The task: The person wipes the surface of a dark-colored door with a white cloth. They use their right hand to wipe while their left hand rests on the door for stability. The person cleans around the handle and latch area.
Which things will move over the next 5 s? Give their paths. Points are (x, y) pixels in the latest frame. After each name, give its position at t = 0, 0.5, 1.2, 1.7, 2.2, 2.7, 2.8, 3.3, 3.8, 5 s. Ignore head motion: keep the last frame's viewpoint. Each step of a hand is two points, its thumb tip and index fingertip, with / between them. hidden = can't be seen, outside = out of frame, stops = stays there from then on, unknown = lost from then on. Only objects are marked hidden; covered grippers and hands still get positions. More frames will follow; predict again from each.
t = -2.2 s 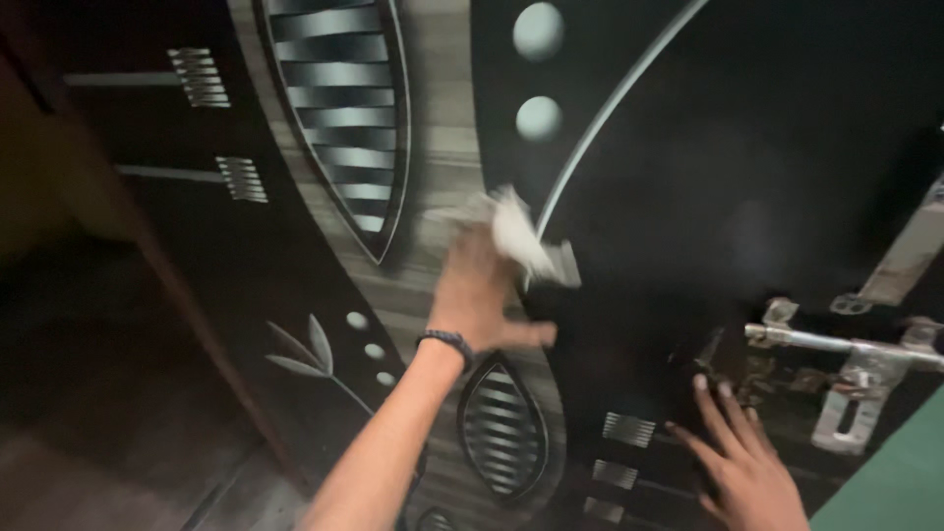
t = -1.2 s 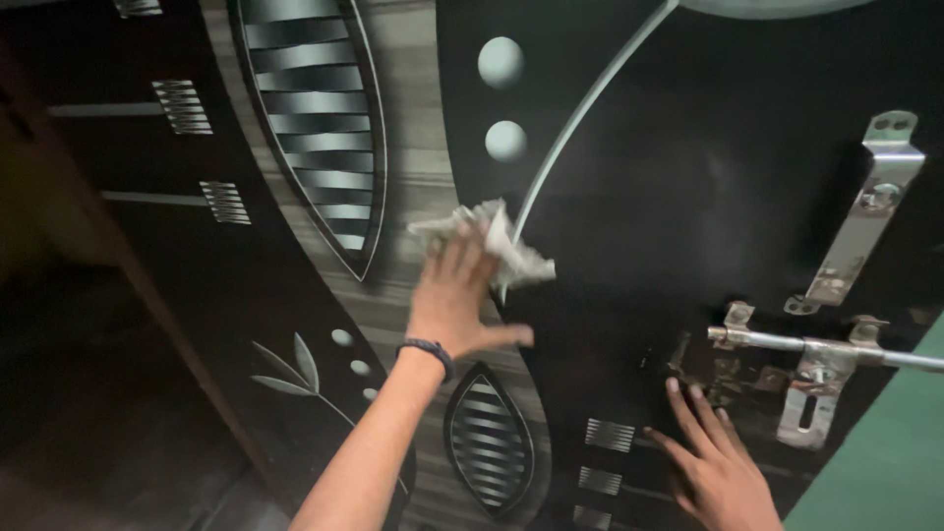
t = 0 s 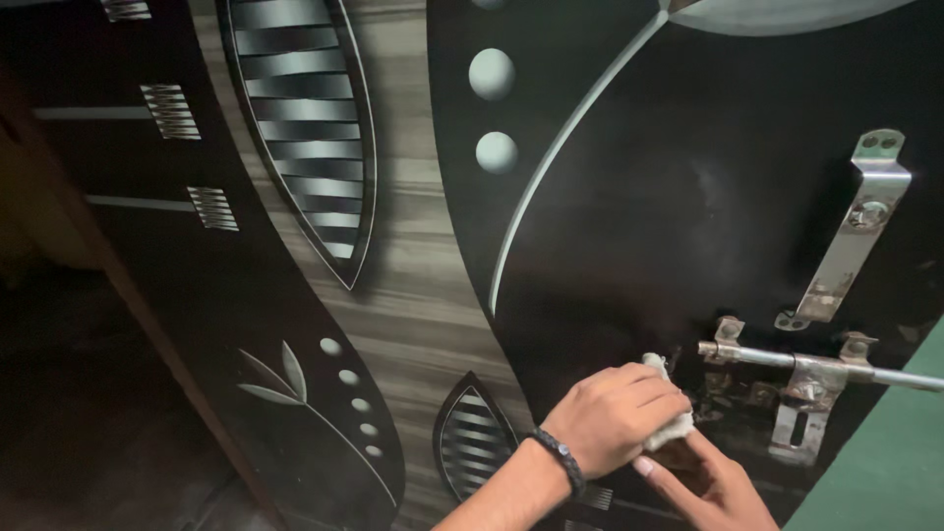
white cloth: (665, 413) (675, 408) (639, 414) (639, 417) (640, 419) (639, 419) (638, 419) (640, 422) (636, 429) (637, 431)
left hand: (666, 422)/(681, 406) (637, 440)/(659, 388) (485, 339)/(552, 350) (569, 369)/(520, 387) (565, 385)/(539, 396) (579, 412)/(570, 423) (574, 424)/(565, 430) (575, 431)/(575, 415) (619, 431)/(612, 355) (552, 300)/(512, 256)
right hand: (650, 470)/(656, 420) (677, 442)/(677, 400) (655, 445)/(649, 409) (659, 448)/(652, 417) (660, 447)/(655, 419) (659, 445)/(654, 421) (659, 445)/(656, 418) (660, 445)/(657, 419) (660, 448)/(658, 426) (657, 447)/(662, 437)

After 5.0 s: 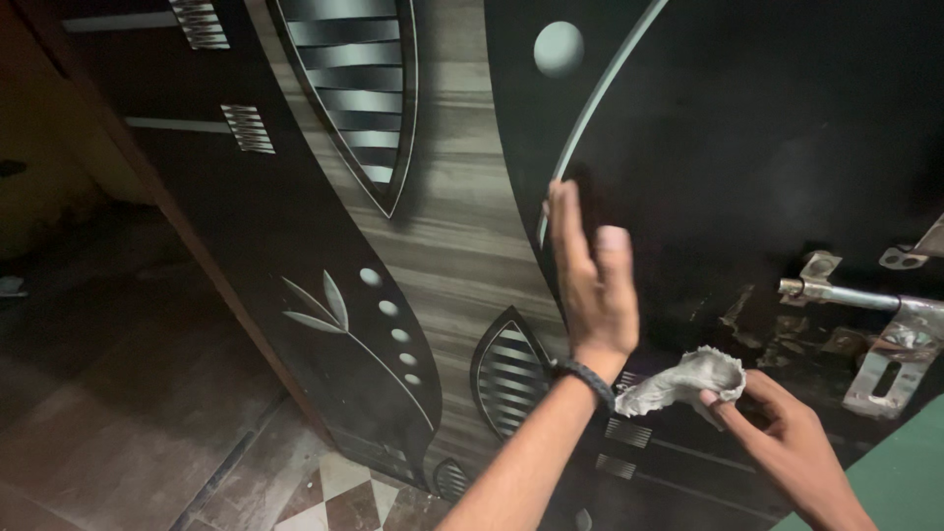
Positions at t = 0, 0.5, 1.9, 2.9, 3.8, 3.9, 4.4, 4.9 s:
white cloth: (686, 381) (683, 381) (675, 392) (651, 373) (573, 260) (551, 237) (675, 300) (674, 321)
left hand: (613, 232)/(563, 182) (503, 226)/(540, 281) (661, 407)/(641, 368) (634, 386)/(616, 336) (635, 308)/(570, 246) (621, 284)/(538, 220) (646, 364)/(692, 292) (601, 364)/(676, 318)
right hand: (709, 398)/(713, 388) (706, 398)/(708, 387) (693, 408)/(682, 389) (710, 396)/(709, 370) (728, 389)/(730, 356) (734, 388)/(736, 357) (712, 407)/(696, 376) (664, 417)/(677, 352)

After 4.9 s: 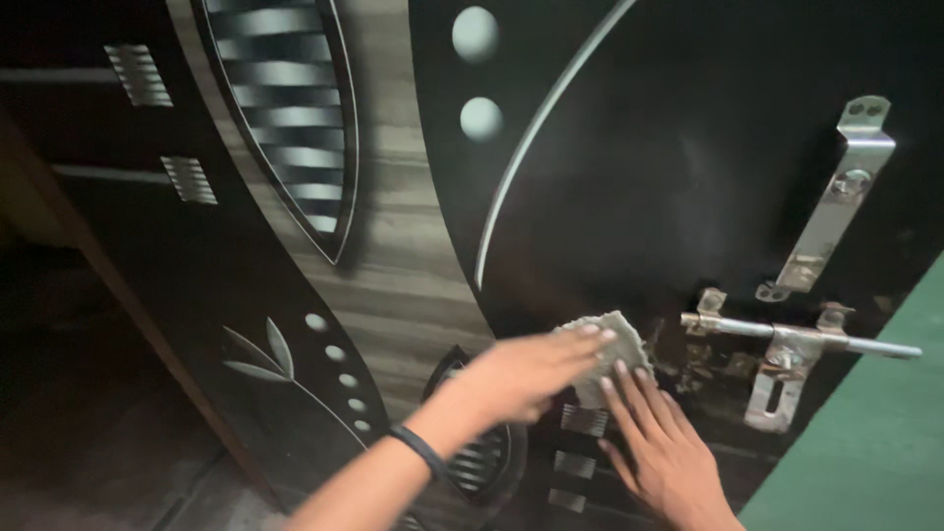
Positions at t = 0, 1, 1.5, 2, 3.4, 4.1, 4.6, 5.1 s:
white cloth: (606, 351) (507, 297) (544, 166) (427, 255) (444, 250) (460, 304) (578, 245) (630, 230)
left hand: (545, 394)/(606, 348) (315, 191)/(250, 192) (326, 190)/(248, 190) (328, 193)/(251, 193) (323, 197)/(244, 197) stops
right hand: (604, 440)/(611, 379) (515, 332)/(488, 296) (528, 237)/(499, 188) (449, 270)/(403, 248) (453, 295)/(422, 257) (454, 358)/(429, 301) (550, 307)/(549, 236) (554, 273)/(617, 209)

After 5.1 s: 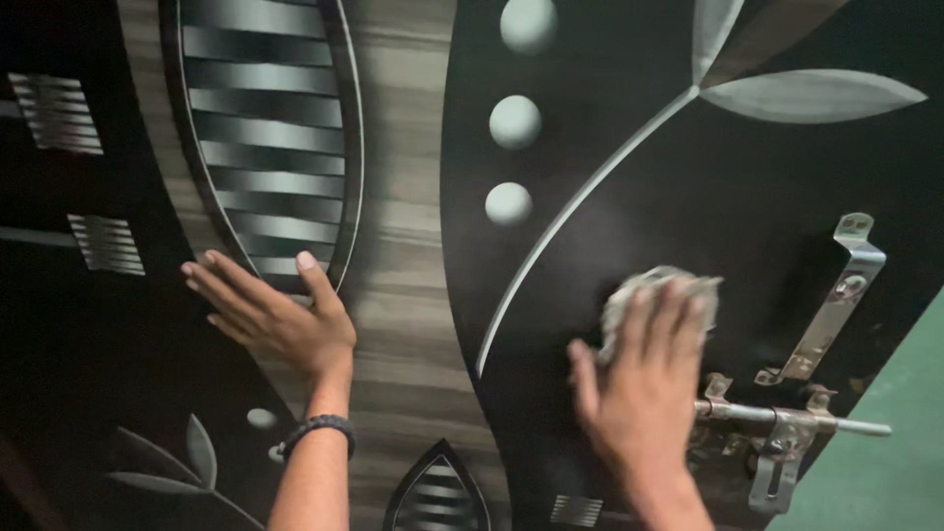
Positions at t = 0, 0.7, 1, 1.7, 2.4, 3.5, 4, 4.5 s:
white cloth: (659, 311) (617, 344) (629, 341) (558, 364) (650, 347) (556, 369) (434, 307) (494, 388)
right hand: (580, 348)/(648, 292) (558, 382)/(609, 326) (570, 382)/(626, 323) (543, 439)/(535, 367) (547, 380)/(647, 319) (483, 425)/(527, 354) (416, 351)/(393, 301) (475, 429)/(454, 388)

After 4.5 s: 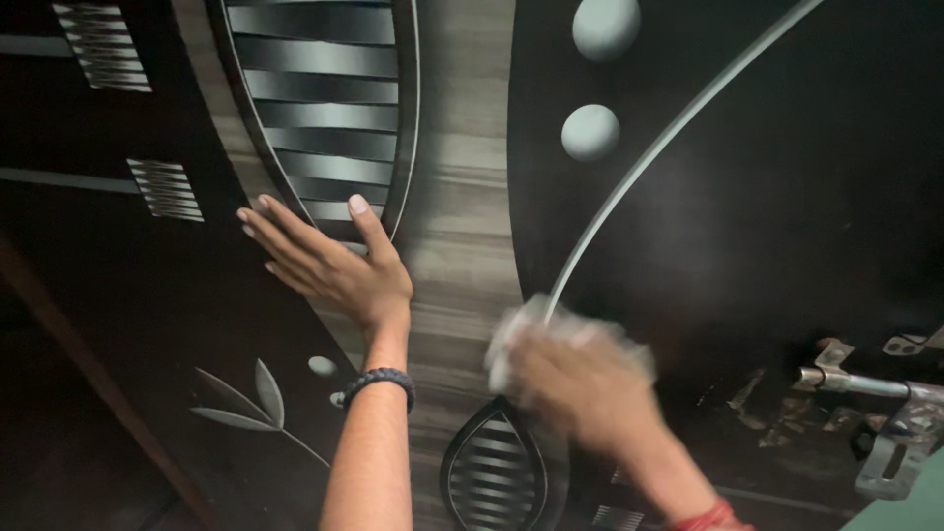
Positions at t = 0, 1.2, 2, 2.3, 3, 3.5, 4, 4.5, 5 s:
white cloth: (561, 345) (664, 386) (728, 307) (655, 415) (796, 492) (854, 495) (855, 492) (930, 439) (699, 465)
left hand: (360, 205)/(261, 200) (344, 198)/(252, 192) (344, 198)/(256, 192) (342, 195)/(255, 196) (332, 207)/(247, 195) (336, 196)/(260, 187) (330, 198)/(256, 193) (334, 200)/(271, 193) (483, 452)/(453, 425)
right hand: (539, 387)/(517, 343) (647, 433)/(651, 382) (642, 333)/(701, 277) (641, 465)/(630, 409) (764, 522)/(804, 474) (788, 512)/(885, 460) (784, 510)/(885, 456) (877, 515)/(923, 439) outside/(689, 456)

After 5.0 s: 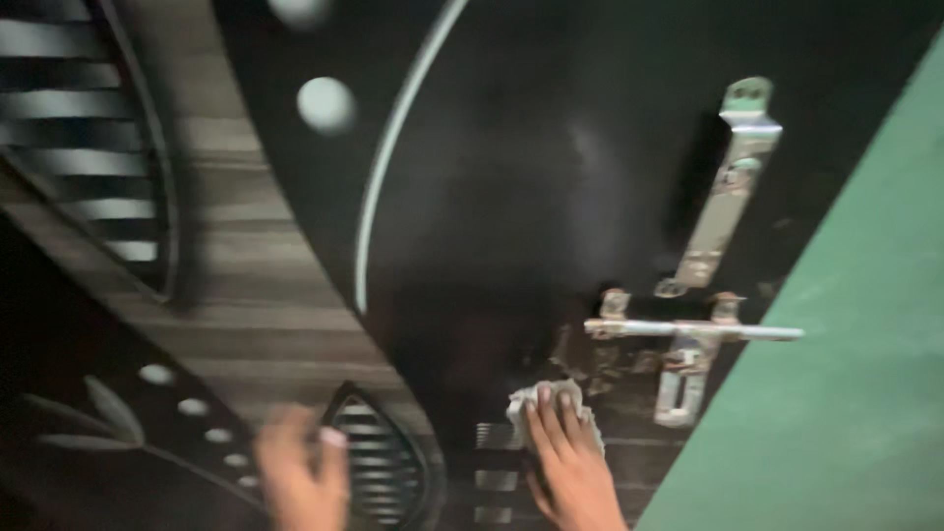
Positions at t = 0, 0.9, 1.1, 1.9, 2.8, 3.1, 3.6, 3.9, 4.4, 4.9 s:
white cloth: (550, 412) (376, 288) (345, 289) (456, 363) (450, 283) (453, 271) (510, 284) (565, 305) (601, 170) (636, 172)
left hand: (335, 432)/(305, 411) (341, 279)/(311, 265) (381, 301)/(357, 277) (506, 407)/(497, 373) (494, 323)/(475, 310) (497, 306)/(476, 290) (519, 326)/(514, 319) (550, 327)/(579, 285) (564, 232)/(580, 217) (576, 226)/(622, 212)
right hand: (534, 482)/(536, 405) (528, 465)/(510, 376) (532, 468)/(512, 382) (532, 461)/(518, 382) (531, 462)/(519, 380) (532, 463)/(518, 380) (533, 464)/(519, 383) (535, 465)/(517, 384) (541, 472)/(511, 390) (544, 472)/(508, 395)

